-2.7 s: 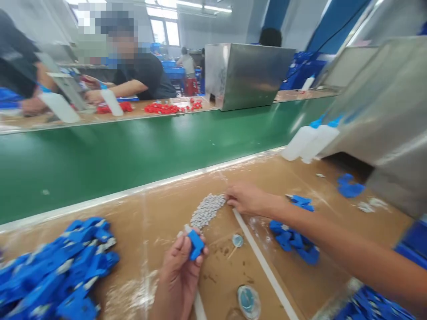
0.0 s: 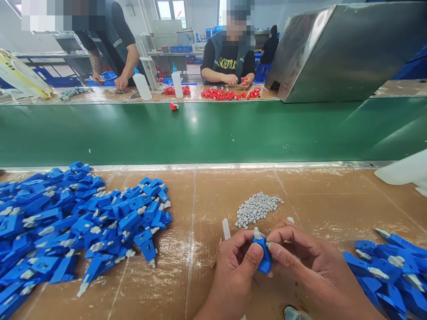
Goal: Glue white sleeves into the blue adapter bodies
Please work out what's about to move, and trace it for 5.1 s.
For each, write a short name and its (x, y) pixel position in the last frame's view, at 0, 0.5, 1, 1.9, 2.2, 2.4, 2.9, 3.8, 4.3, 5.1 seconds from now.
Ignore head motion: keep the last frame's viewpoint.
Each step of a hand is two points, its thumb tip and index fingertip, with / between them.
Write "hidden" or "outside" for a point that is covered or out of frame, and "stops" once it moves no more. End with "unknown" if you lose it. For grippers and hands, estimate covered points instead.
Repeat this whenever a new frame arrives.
blue adapter body: hidden hidden hidden hidden hidden hidden outside (263, 245) (273, 258) (274, 260)
wooden toothpick: hidden hidden hidden hidden hidden hidden hidden hidden (296, 254) (284, 246)
left hand: (262, 244)/(273, 248) (261, 244)/(265, 260) (266, 248)/(264, 270) unknown
right hand: (267, 242)/(268, 259) (265, 244)/(264, 256) (267, 249)/(269, 262) (317, 248)/(294, 230) (424, 230)/(413, 229) unknown

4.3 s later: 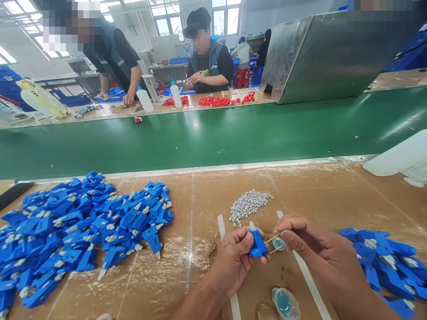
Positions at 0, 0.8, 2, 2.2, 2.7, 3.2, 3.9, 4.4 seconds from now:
blue adapter body: (258, 244) (258, 245) (251, 244) (243, 235) (245, 236) (252, 244) (258, 246) (260, 248)
wooden toothpick: (272, 237) (264, 232) hidden hidden hidden hidden hidden hidden
left hand: (257, 232)/(264, 237) (257, 232)/(265, 244) (248, 233)/(261, 233) (244, 228)/(254, 225) (244, 225)/(253, 226) (248, 231)/(261, 235) (253, 235)/(265, 239) (255, 239)/(265, 240)
right hand: (283, 230)/(280, 242) (271, 228)/(267, 238) (308, 219)/(301, 224) (286, 200)/(286, 205) (265, 197)/(270, 199) (268, 228)/(268, 239) (271, 229)/(270, 241) (263, 236)/(269, 251)

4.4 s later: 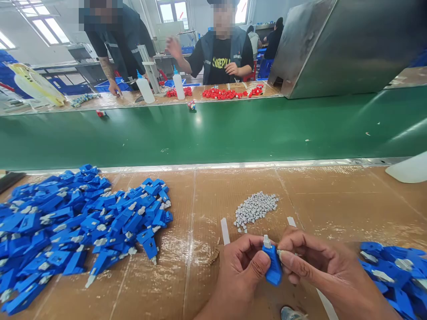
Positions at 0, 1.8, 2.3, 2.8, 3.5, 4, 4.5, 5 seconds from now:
blue adapter body: hidden hidden hidden (424, 294) (288, 273) (269, 257) (261, 258) (275, 272)
right hand: (277, 251)/(282, 267) outside unknown

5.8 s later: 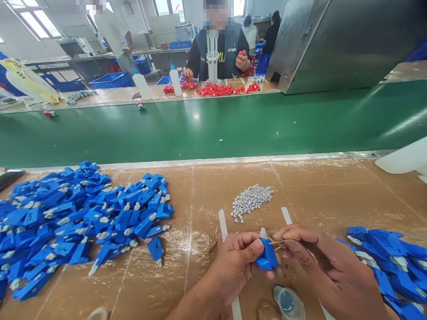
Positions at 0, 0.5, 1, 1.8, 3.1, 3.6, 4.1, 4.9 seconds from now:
blue adapter body: (266, 253) (265, 253) (264, 252) (259, 249) (260, 244) (263, 248) (264, 249) (261, 251)
small white sleeve: hidden hidden hidden hidden hidden (282, 236) (269, 241) hidden
wooden toothpick: (278, 242) (293, 255) (292, 299) stops
left hand: (269, 240)/(280, 257) (267, 240)/(276, 247) (266, 239)/(273, 245) (260, 237)/(270, 243) (260, 230)/(267, 235) (261, 235)/(272, 242) (263, 238)/(271, 246) (261, 239)/(268, 245)
right hand: (290, 242)/(280, 245) (313, 260)/(303, 262) (315, 265)/(294, 260) (273, 202)/(279, 210) (290, 220)/(282, 234) (280, 233)/(277, 245) (269, 236)/(268, 254) (267, 242)/(266, 255)

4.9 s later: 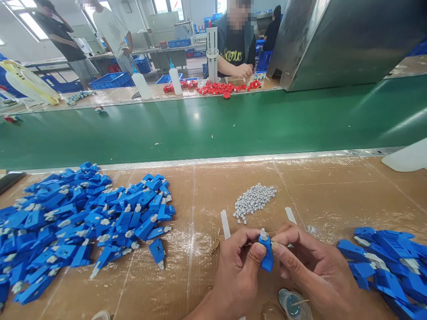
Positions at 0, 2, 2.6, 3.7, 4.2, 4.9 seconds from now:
blue adapter body: hidden hidden hidden (246, 225) (260, 237) (262, 239)
wooden toothpick: (300, 302) hidden hidden hidden (306, 287) (274, 228)
left hand: (266, 241)/(273, 247) (314, 283)/(308, 271) outside/(348, 281) (253, 219)/(249, 209) (264, 227)/(265, 225) (263, 227)/(272, 231)

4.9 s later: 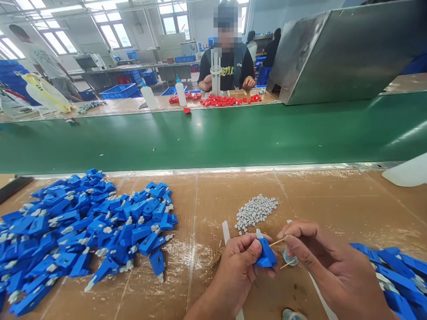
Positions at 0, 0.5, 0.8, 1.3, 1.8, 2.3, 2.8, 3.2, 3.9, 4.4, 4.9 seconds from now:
blue adapter body: (265, 252) (265, 253) (265, 254) (266, 258) (261, 250) (237, 231) (239, 233) (250, 243) (266, 259) (264, 258) (262, 258)
small white sleeve: hidden hidden hidden hidden hidden hidden hidden hidden (284, 246) (270, 248) hidden
wooden toothpick: (277, 242) (273, 240) (273, 240) (275, 250) outside hidden hidden hidden hidden hidden hidden
left hand: (265, 240)/(275, 245) (266, 239)/(277, 246) (266, 240)/(281, 250) (268, 244)/(278, 250) (264, 243)/(271, 240) (238, 224)/(241, 217) (238, 225)/(243, 220) (250, 233)/(255, 228) (259, 243)/(270, 244) (260, 247)/(271, 243) (263, 249)/(274, 247)
right hand: (288, 237)/(284, 242) (284, 233)/(280, 240) (281, 236)/(277, 241) (284, 248)/(278, 256) outside (273, 218)/(266, 224) (264, 219)/(267, 227) (278, 236)/(275, 244) (282, 241)/(281, 250) (269, 244)/(270, 262) (267, 249)/(270, 268)

